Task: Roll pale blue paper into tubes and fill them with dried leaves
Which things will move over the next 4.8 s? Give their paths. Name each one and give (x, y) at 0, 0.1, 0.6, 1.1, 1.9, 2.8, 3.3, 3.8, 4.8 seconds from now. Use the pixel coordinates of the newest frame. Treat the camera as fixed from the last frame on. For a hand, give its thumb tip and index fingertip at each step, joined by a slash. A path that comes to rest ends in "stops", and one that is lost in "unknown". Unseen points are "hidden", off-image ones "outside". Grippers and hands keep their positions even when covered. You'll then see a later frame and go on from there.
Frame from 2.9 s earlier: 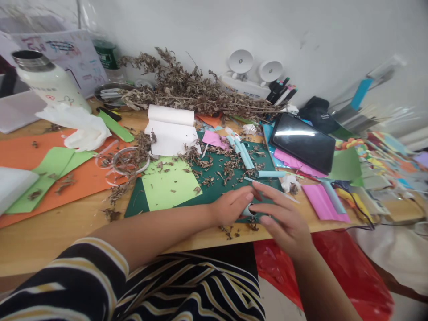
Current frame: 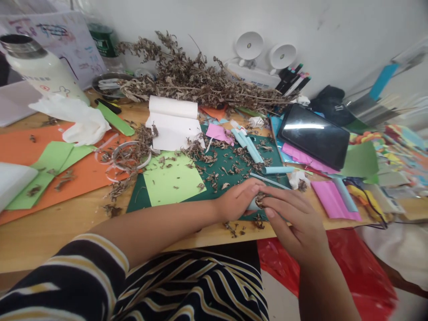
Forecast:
left hand: (260, 186)/(267, 194) (259, 186)/(267, 193) (261, 187)/(268, 196) (261, 187)/(267, 201) stops
right hand: (267, 211)/(258, 204) (266, 214)/(257, 205) (272, 209)/(266, 201) (268, 211)/(262, 204) (264, 202)/(265, 198) (268, 202)/(261, 195) (268, 210)/(262, 204) (266, 208)/(265, 199) (263, 217)/(256, 204)

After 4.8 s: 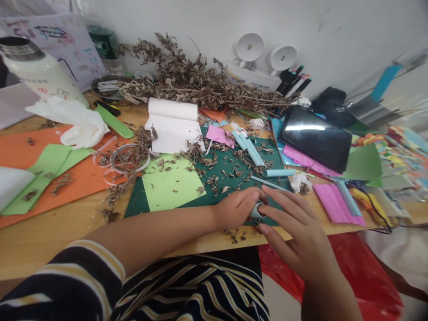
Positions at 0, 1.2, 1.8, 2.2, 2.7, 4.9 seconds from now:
wide pale blue paper tube: (256, 210) (257, 214) (258, 212) (257, 213) (258, 209) (270, 214)
left hand: (259, 192)/(267, 206) (261, 195)/(271, 200) (262, 195)/(269, 202) (261, 194)/(268, 203) (260, 193)/(268, 200) (279, 229)/(276, 215)
right hand: (263, 223)/(256, 210) (268, 224)/(259, 215) (271, 219)/(266, 207) (265, 220)/(259, 214) (283, 221)/(281, 204) (218, 240)/(219, 234)

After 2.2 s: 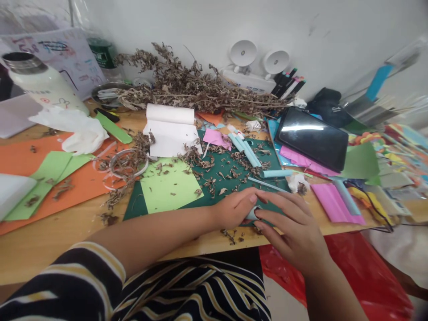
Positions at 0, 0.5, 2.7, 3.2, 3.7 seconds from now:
wide pale blue paper tube: (253, 213) (254, 210) (266, 214) (259, 206) (259, 207)
clump of dried leaves: (259, 211) (257, 209) (269, 213) (261, 205) (262, 207)
left hand: (256, 195)/(264, 203) (255, 193)/(264, 201) (275, 229)/(272, 215) (269, 215)/(264, 210) (271, 217)/(264, 211)
right hand: (260, 221)/(255, 214) (278, 221)/(275, 204) (219, 242)/(220, 236) (275, 250)/(274, 238) (271, 224)/(267, 221)

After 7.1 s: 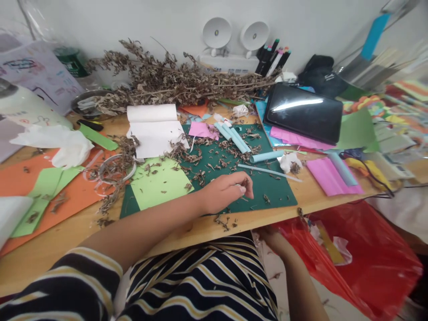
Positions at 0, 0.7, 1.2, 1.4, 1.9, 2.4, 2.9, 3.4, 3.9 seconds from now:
wide pale blue paper tube: (239, 189) (241, 193) (243, 199) (243, 202) (239, 191) (239, 193) (243, 195) hidden hidden
left hand: (244, 191)/(252, 196) (246, 194)/(246, 189) (249, 196)/(248, 191) (249, 193)/(251, 194) (253, 199)/(250, 191) (245, 194)/(246, 194) (246, 189)/(250, 196) (257, 214)/(253, 213) (258, 205)/(245, 212)
right hand: (253, 225)/(251, 222) (237, 201)/(246, 184) (241, 203)/(248, 191) (245, 204)/(247, 198) (244, 210)/(243, 189) (247, 204)/(245, 199) (245, 200)/(244, 198) (243, 207)/(246, 186) (251, 200)/(247, 184)

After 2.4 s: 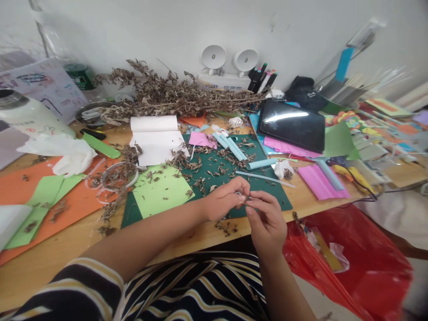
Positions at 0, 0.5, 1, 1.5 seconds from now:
left hand: (246, 197)/(246, 197) (247, 193)/(250, 199) (259, 214)/(253, 216) (258, 207)/(246, 215)
right hand: (247, 208)/(246, 203) (246, 203)/(245, 201) (244, 210)/(246, 190) (252, 203)/(247, 188)

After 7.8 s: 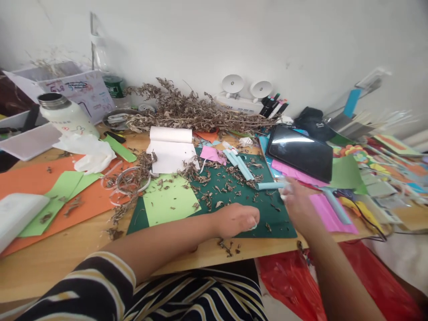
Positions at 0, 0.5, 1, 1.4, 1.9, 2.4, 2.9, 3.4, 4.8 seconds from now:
thin pale blue stick: (261, 199) (250, 194) (250, 194) (250, 194) (250, 194) (250, 194) (250, 194) (250, 194) hidden
small pinch of dried leaves: hidden hidden hidden (230, 170) (232, 169) (253, 219) (251, 223) (249, 226) hidden
left hand: (257, 221)/(251, 230) (249, 211)/(251, 227) (249, 213)/(253, 228) (247, 211)/(250, 228) (250, 213)/(249, 228) (249, 211)/(247, 225) (250, 214)/(252, 228) (249, 213)/(252, 228) (248, 210)/(250, 228)
right hand: (275, 194)/(273, 182) (259, 229)/(253, 226) (261, 229)/(254, 233) (232, 170)/(234, 165) (231, 170)/(232, 171) (259, 222)/(257, 218) (255, 233)/(246, 226) (255, 229)/(252, 229) (239, 180)/(239, 180)

